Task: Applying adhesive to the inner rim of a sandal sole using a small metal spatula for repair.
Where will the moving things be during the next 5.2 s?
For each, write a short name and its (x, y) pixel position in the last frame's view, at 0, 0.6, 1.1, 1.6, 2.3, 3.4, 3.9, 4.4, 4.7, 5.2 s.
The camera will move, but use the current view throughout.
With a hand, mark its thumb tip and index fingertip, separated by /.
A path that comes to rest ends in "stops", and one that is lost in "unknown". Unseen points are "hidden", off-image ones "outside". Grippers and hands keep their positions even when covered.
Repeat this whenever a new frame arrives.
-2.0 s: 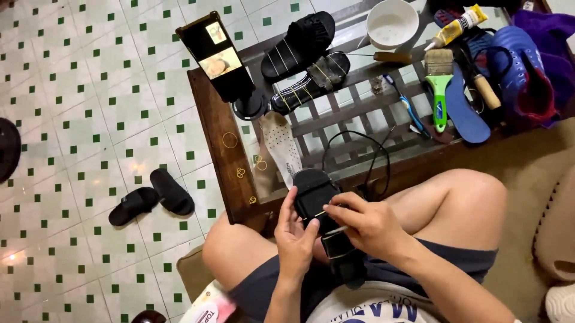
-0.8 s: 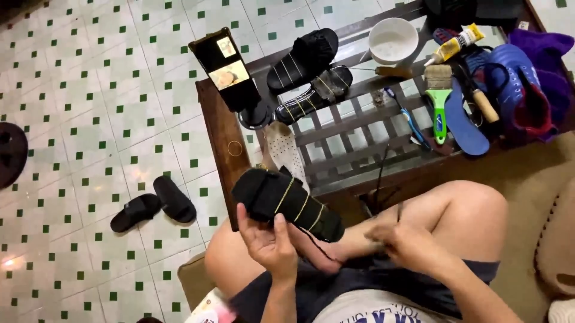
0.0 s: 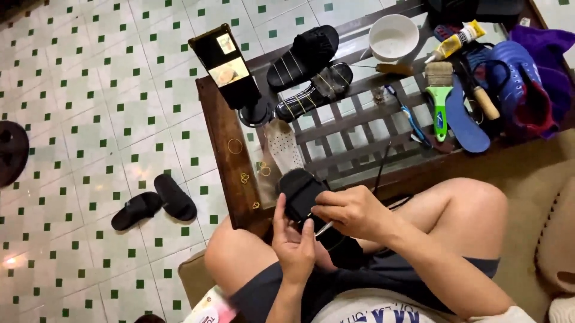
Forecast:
black sandal with yellow rubber bands: (314, 215) (319, 220) (322, 223) (323, 225) (325, 234) (332, 238) (330, 239) (336, 247) stops
small metal spatula: (324, 229) (326, 234) (328, 236) (327, 223) (330, 229) (330, 219) (333, 225) (331, 205) (331, 211) (324, 226)
left hand: (311, 225)/(283, 196) (316, 227)/(290, 194) (318, 228)/(297, 195) (317, 227)/(294, 195) (315, 232)/(297, 203) (325, 229)/(298, 203) (322, 228)/(303, 203) (323, 235)/(312, 206) (325, 238)/(317, 209) (327, 233)/(323, 208)
right hand: (325, 212)/(317, 211) (323, 213)/(320, 206) (330, 227)/(328, 216) (331, 227)/(327, 220) (333, 236)/(329, 232) (337, 231)/(333, 224) (336, 230)/(326, 216) (332, 215)/(322, 209) (337, 223)/(328, 214) (337, 208)/(329, 201)

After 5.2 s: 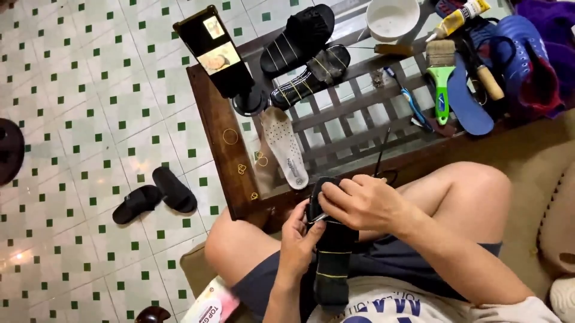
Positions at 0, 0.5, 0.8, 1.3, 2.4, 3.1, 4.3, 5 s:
black sandal with yellow rubber bands: (333, 240) (330, 238) (331, 240) (324, 239) (318, 245) (318, 248) (307, 241) (289, 227)
small metal spatula: (319, 218) (341, 195) (333, 202) (350, 194) (401, 192) (451, 181) (505, 168) (519, 148)
long black cord: (378, 169) (378, 168) (374, 162) (348, 198) (365, 210) (389, 210) (404, 201) (399, 191)
left hand: (323, 224)/(319, 198) (318, 223)/(315, 198) (317, 223)/(314, 199) (310, 223)/(307, 198) (309, 227)/(308, 203) (310, 233)/(309, 207) (296, 221)/(296, 198) (279, 210)/(278, 187)
right hand: (332, 199)/(324, 192) (334, 206)/(327, 205) (344, 197)/(328, 187) (348, 205)/(349, 201) (395, 205)/(411, 202) (445, 201)/(453, 205) (496, 174)/(496, 192) (495, 161)/(494, 188)

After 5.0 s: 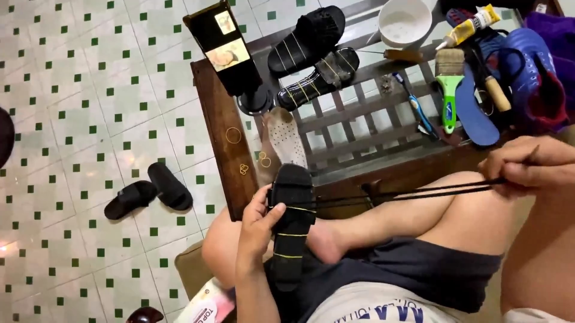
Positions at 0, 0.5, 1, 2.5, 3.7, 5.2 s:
black sandal with yellow rubber bands: (291, 226) (287, 223) (280, 223) (298, 211) (330, 221) (332, 213)
small metal spatula: (530, 156) hidden hidden hidden (337, 192) (342, 218)
long black cord: (404, 194) (422, 189) hidden (548, 174) stops
left hand: (281, 208)/(281, 185) (279, 206)/(279, 184) (271, 200)/(270, 180) (287, 204)/(275, 179) (326, 217)/(309, 183) (321, 216)/(309, 188)
right hand: (505, 168)/(501, 195) (532, 159)/(525, 181) unknown

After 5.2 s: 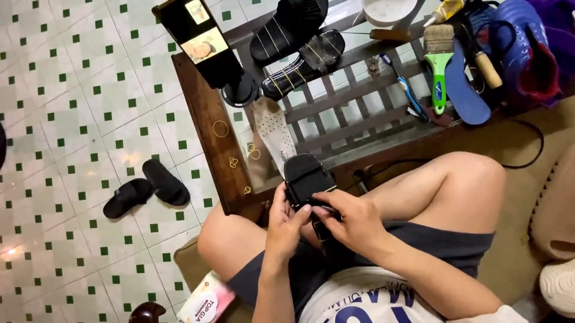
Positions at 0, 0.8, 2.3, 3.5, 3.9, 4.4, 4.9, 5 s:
small metal spatula: (327, 209) (321, 223) (328, 210) (323, 230) (323, 234) (322, 234) (325, 228) (325, 227)
right hand: (319, 210)/(316, 198) (320, 213)/(315, 204) (321, 211)/(314, 198) (325, 219)/(314, 206) (324, 223)/(314, 210) (326, 220)/(316, 210) (326, 216)/(317, 201) (325, 215)/(316, 199)

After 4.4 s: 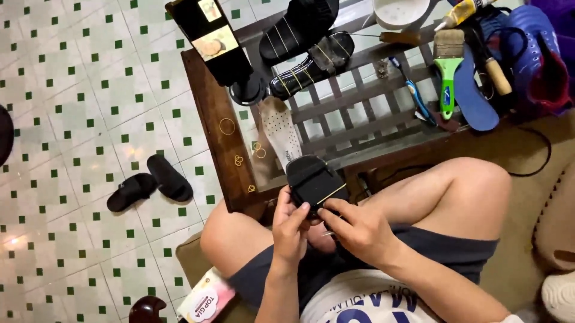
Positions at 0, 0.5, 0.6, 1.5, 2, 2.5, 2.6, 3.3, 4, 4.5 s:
black sandal with yellow rubber bands: (323, 197) (325, 195) (326, 196) (327, 198) (322, 195) (321, 195) (321, 195) (323, 208) (325, 214) (328, 216)
small metal spatula: (328, 234) (331, 228) (331, 227) (325, 216) (322, 221) (326, 224) (325, 225) (330, 208) (327, 217) (335, 221)
left hand: (305, 207)/(302, 184) (310, 208)/(306, 185) (312, 209)/(307, 185) (316, 211)/(311, 188) (308, 207)/(304, 186) (304, 206)/(302, 184) (303, 204)/(301, 184) (313, 212)/(302, 181) (314, 215)/(299, 180) (317, 217)/(304, 181)
right hand: (333, 221)/(322, 210) (332, 216)/(324, 201) (331, 215)/(323, 199) (332, 216)/(323, 203) (328, 220)/(320, 208) (333, 223)/(319, 210) (332, 222)/(318, 209) (338, 220)/(322, 208) (330, 207)/(320, 200) (347, 214)/(328, 198)

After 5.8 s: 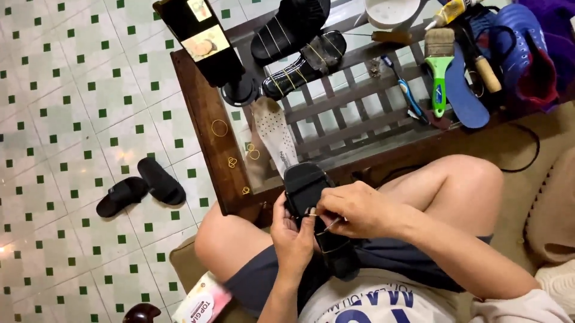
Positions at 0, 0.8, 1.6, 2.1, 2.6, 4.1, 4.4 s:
black sandal with yellow rubber bands: (322, 221) (326, 220) (325, 235) (322, 233) (316, 215) (317, 222) (317, 220)
small metal spatula: (331, 224) (324, 209) (324, 216) (381, 181) (340, 193) (330, 179) (337, 167)
long black cord: (535, 154) (535, 154) (535, 154) (535, 154) (346, 196) (349, 207) (349, 207)
left hand: (312, 213)/(294, 189) (317, 215)/(299, 191) (314, 219)/(306, 188) (310, 215)/(306, 185) (298, 205)/(286, 176) (300, 210)/(290, 184) (298, 210)/(288, 184)
right hand: (333, 222)/(328, 215) (330, 214)/(321, 209) (330, 223)/(320, 209) (326, 220)/(318, 199) (356, 208)/(345, 191) (354, 178)/(346, 174) (356, 172)/(359, 166)

